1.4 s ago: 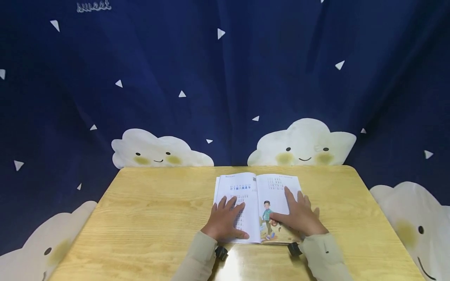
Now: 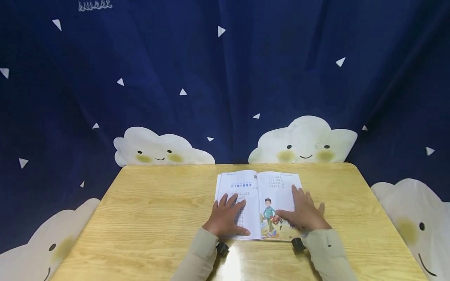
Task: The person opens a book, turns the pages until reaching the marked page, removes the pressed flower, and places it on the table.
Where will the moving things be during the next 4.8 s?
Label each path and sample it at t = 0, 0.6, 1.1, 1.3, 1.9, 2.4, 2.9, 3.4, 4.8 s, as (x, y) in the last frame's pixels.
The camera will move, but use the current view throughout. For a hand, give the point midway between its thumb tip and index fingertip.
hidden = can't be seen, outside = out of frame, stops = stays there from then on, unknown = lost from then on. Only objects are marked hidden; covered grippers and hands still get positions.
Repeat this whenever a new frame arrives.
right hand: (286, 198) (287, 198) (286, 198) (284, 196) (284, 192) (283, 190) (285, 187) (290, 193) (264, 204)

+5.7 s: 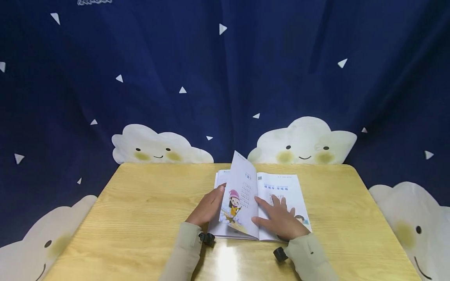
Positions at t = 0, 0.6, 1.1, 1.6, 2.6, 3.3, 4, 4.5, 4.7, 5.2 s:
left hand: (227, 186) (221, 180) (248, 209) (251, 217) (252, 218) unknown
right hand: (256, 207) (252, 209) (252, 209) (252, 209) (277, 195) (281, 200) stops

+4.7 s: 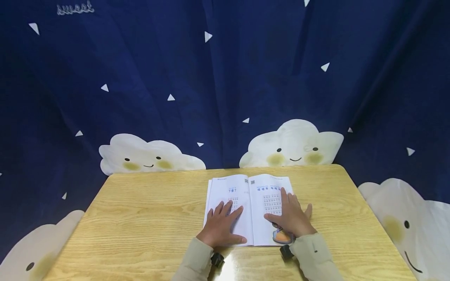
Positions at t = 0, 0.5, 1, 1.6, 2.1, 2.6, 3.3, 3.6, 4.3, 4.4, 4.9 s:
right hand: (276, 201) (275, 199) (271, 194) (271, 190) (277, 190) (282, 183) (263, 199) (258, 204) (247, 213) stops

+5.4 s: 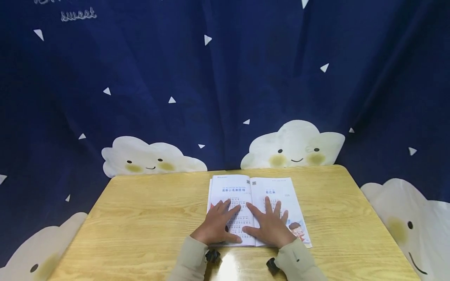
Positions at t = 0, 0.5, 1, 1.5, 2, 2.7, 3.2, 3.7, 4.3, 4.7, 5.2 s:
right hand: (247, 216) (254, 211) (272, 203) (273, 204) (274, 202) (270, 191) (273, 188) (274, 186) (261, 198) (248, 213) (242, 220)

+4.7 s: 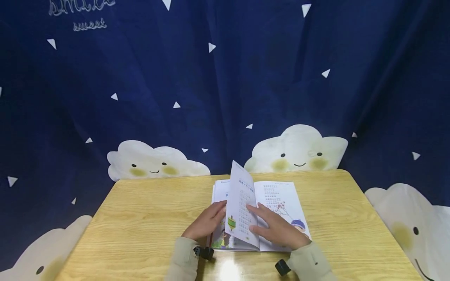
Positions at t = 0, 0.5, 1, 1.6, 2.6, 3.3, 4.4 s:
clear pressed flower bookmark: (281, 208) (281, 208) (281, 208) (281, 208) (281, 203) (281, 205) (300, 200)
left hand: (232, 205) (217, 193) (223, 195) (241, 225) stops
right hand: (250, 216) (245, 223) (243, 226) (243, 225) (286, 216) (293, 215) (311, 211)

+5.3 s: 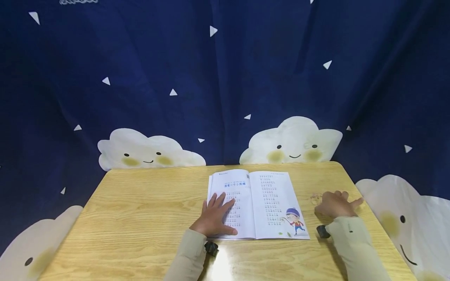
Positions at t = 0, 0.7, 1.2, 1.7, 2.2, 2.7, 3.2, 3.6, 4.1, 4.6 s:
yellow-covered children's book: (253, 204) (253, 204) (254, 204) (254, 204) (254, 203) (254, 202) (256, 201) (275, 201) stops
right hand: (323, 209) (322, 210) (300, 221) (300, 223) (301, 223) (304, 222) (329, 213) (332, 211) (331, 211) (326, 210)

